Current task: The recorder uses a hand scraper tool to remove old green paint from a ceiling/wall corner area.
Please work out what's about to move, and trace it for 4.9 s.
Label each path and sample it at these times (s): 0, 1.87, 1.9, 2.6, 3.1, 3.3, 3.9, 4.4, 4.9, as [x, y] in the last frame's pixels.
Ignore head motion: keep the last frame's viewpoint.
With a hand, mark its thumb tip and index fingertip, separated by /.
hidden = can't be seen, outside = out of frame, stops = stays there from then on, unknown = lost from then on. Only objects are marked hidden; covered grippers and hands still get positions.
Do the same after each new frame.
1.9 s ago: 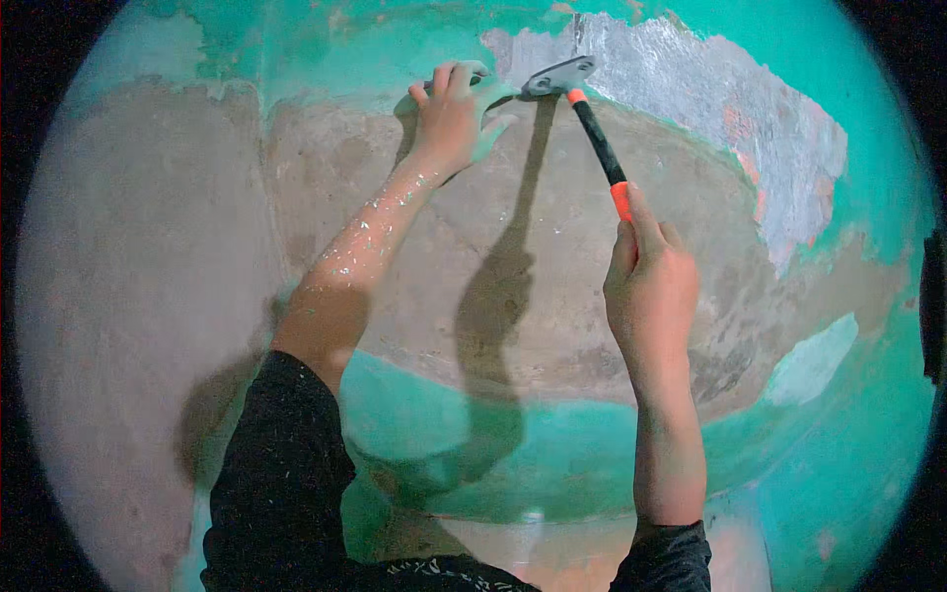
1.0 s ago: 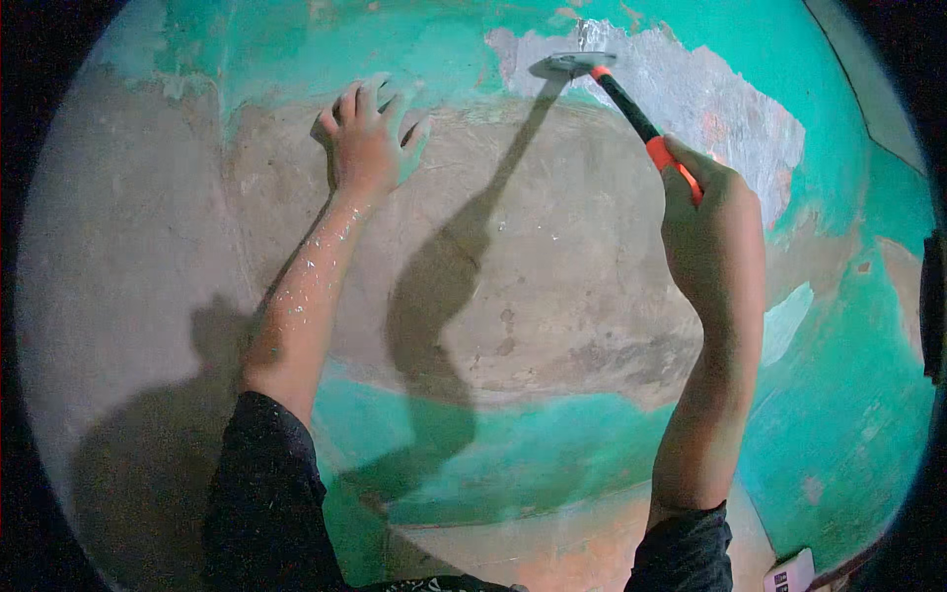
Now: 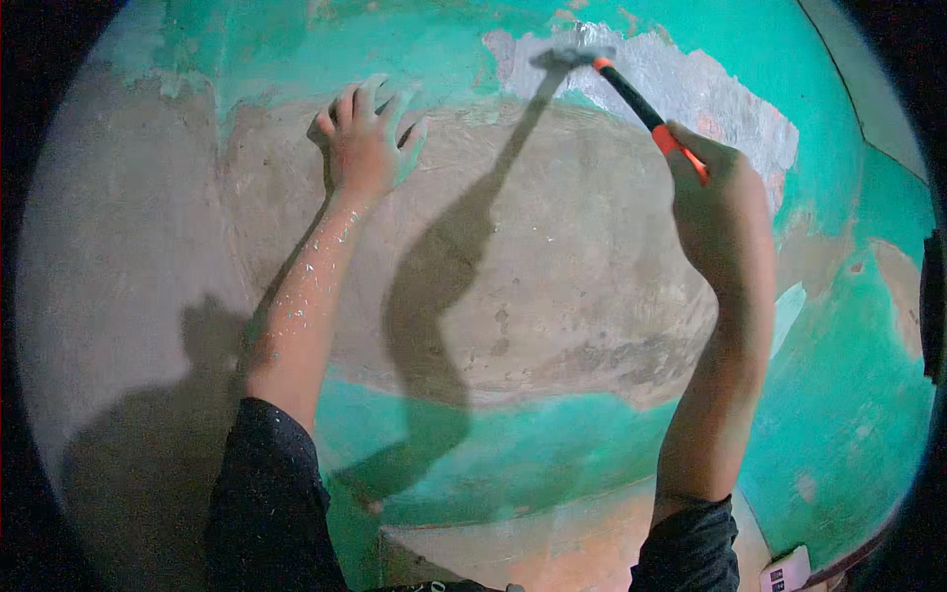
paint scraper with black and orange handle: [632, 98] [608, 87] [607, 87] [602, 82] [596, 65] [591, 78] [587, 77] [586, 82] [574, 83]
right hand: [672, 154]/[672, 128] [654, 163]/[651, 135] [652, 160]/[648, 133] [643, 145]/[642, 119] [639, 137]/[635, 126] [638, 145]/[631, 126] [638, 146]/[635, 120] [632, 153]/[626, 131] [623, 157]/[619, 127]

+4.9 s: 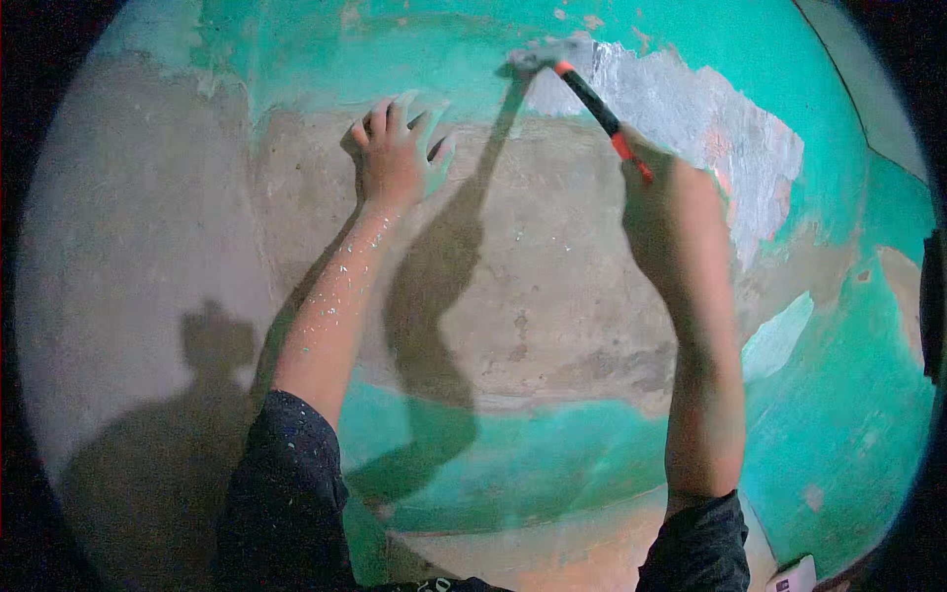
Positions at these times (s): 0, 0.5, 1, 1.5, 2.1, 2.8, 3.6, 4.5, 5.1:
paint scraper with black and orange handle: [592, 102] [606, 103] [609, 101] [612, 114] [605, 92] [592, 109] [583, 100] [588, 231] [615, 428]
left hand: [451, 140]/[442, 103] [450, 139]/[438, 103] [453, 141]/[444, 103] [449, 138]/[443, 99] [456, 138]/[449, 99] [456, 138]/[447, 101] [457, 138]/[448, 100] [447, 150]/[438, 116] [595, 432]/[594, 428]
right hand: [637, 170]/[632, 142] [651, 170]/[642, 141] [649, 166]/[642, 140] [657, 181]/[649, 153] [642, 166]/[633, 136] [629, 169]/[622, 135] [623, 167]/[614, 134] [610, 326]/[615, 281] [633, 486]/[641, 459]

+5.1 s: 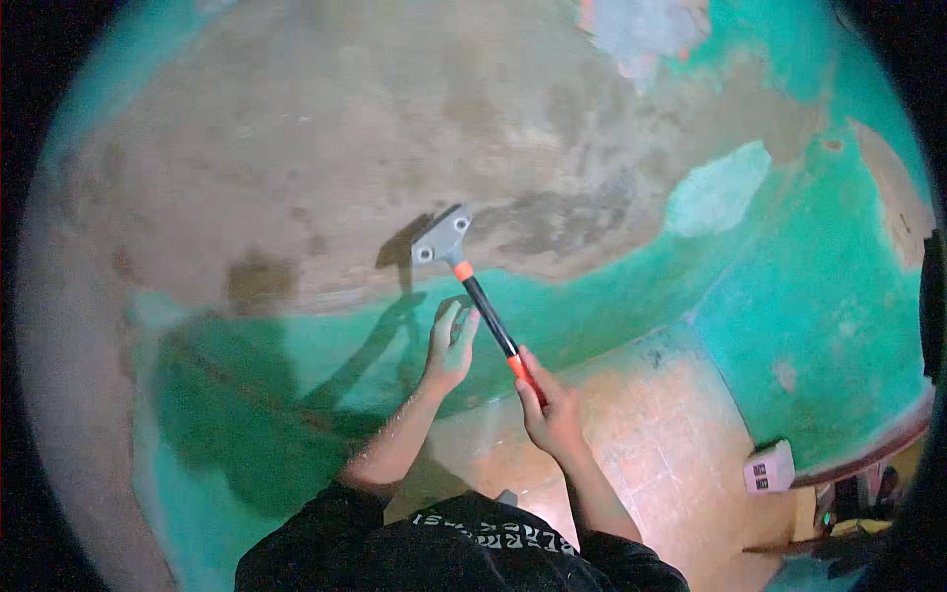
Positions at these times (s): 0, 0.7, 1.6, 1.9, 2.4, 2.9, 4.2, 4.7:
paint scraper with black and orange handle: [485, 309] [543, 339] [550, 344] [522, 364] [568, 318] [560, 320] [580, 303] [577, 307]
left hand: [475, 313]/[477, 307] [533, 318]/[542, 311] [534, 329]/[537, 320] [500, 358]/[501, 344] [549, 314]/[549, 313] [541, 320]/[543, 321] [563, 297]/[561, 298] [559, 301]/[558, 301]
right hand: [523, 381]/[526, 346] [553, 406]/[564, 376] [578, 404]/[583, 374] [561, 412]/[561, 379] [616, 345]/[608, 317] [616, 330]/[593, 315] [624, 311]/[605, 298] [620, 319]/[603, 303]

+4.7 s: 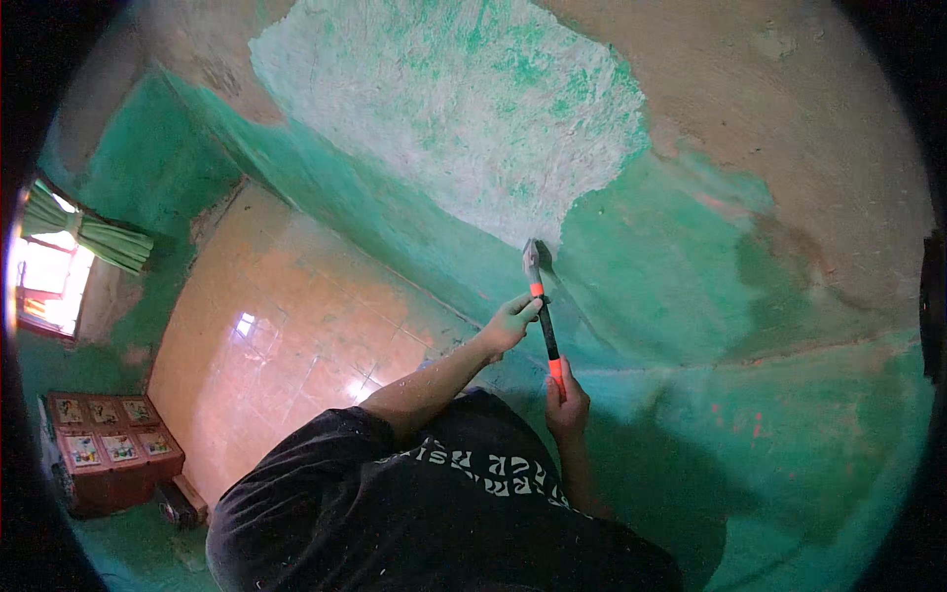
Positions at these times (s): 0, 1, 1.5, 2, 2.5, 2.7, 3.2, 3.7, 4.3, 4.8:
paint scraper with black and orange handle: [546, 324] [487, 294] [479, 296] [480, 294] [483, 293] [480, 293] [481, 290] [481, 288] [463, 276] [466, 282]
left hand: [540, 300]/[548, 303] [479, 265]/[488, 271] [478, 266]/[486, 275] [478, 266]/[484, 277] [479, 265]/[485, 274] [478, 265]/[484, 275] [475, 265]/[482, 273] [471, 258]/[479, 263] [455, 240]/[467, 244] [450, 238]/[460, 248]
right hand: [549, 379]/[564, 355] [485, 344]/[501, 326] [472, 345]/[492, 328] [471, 347]/[491, 328] [479, 345]/[497, 325] [480, 344]/[499, 326] [481, 340]/[497, 324] [477, 340]/[495, 323] [466, 329]/[484, 310] [464, 330]/[483, 313]

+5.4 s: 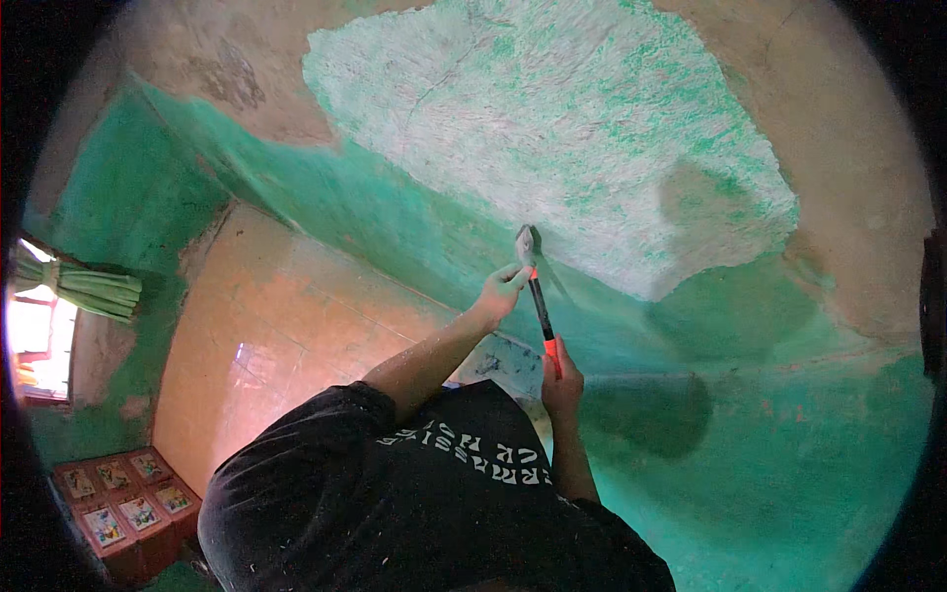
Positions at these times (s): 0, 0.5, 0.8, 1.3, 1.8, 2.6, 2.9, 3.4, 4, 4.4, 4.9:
paint scraper with black and orange handle: [540, 305] [535, 300] [533, 293] [604, 319] [632, 328] [658, 316] [663, 315] [659, 313] [665, 316] [660, 318] [674, 317]
left hand: [530, 269]/[533, 273] [516, 261]/[519, 263] [520, 256]/[525, 257] [609, 295]/[607, 288] [643, 307]/[643, 294] [674, 288]/[674, 282] [685, 288]/[683, 289] [679, 285]/[682, 284] [686, 286]/[689, 286] [686, 286]/[687, 287] [695, 284]/[697, 285]
right hand: [546, 356]/[560, 335] [540, 350]/[553, 327] [534, 348]/[548, 326] [584, 373]/[606, 352] [598, 375]/[614, 356] [624, 366]/[647, 348] [615, 362]/[641, 349] [612, 359]/[636, 348] [615, 367]/[641, 354] [614, 368]/[639, 354] [622, 369]/[649, 355]

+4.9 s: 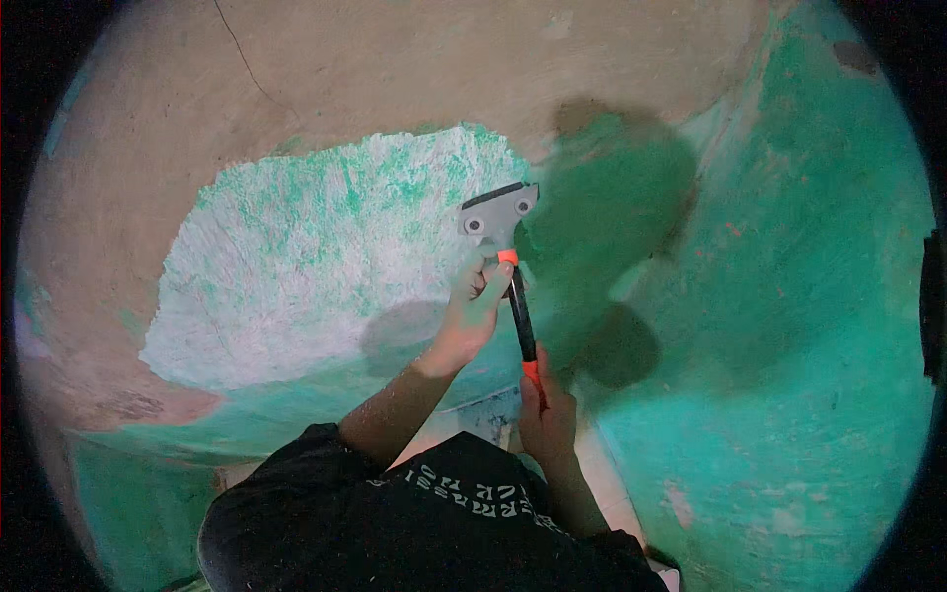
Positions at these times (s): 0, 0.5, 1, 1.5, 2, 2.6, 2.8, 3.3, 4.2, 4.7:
paint scraper with black and orange handle: [521, 306] [520, 317] [522, 309] [527, 315] [524, 309] [525, 314] [526, 315] [525, 309] [524, 321] [514, 341]
left hand: [504, 268]/[512, 263] [506, 272]/[513, 268] [507, 271]/[514, 267] [507, 274]/[515, 268] [506, 270]/[511, 263] [506, 271]/[514, 264] [507, 276]/[512, 271] [506, 271]/[512, 269] [508, 287]/[511, 278] [499, 312]/[502, 302]
right hand: [522, 384]/[537, 349] [525, 389]/[541, 354] [529, 391]/[543, 352] [540, 398]/[547, 360] [540, 393]/[547, 352] [541, 392]/[549, 350] [540, 394]/[547, 356] [539, 391]/[546, 351] [537, 397]/[546, 360] [529, 406]/[535, 372]

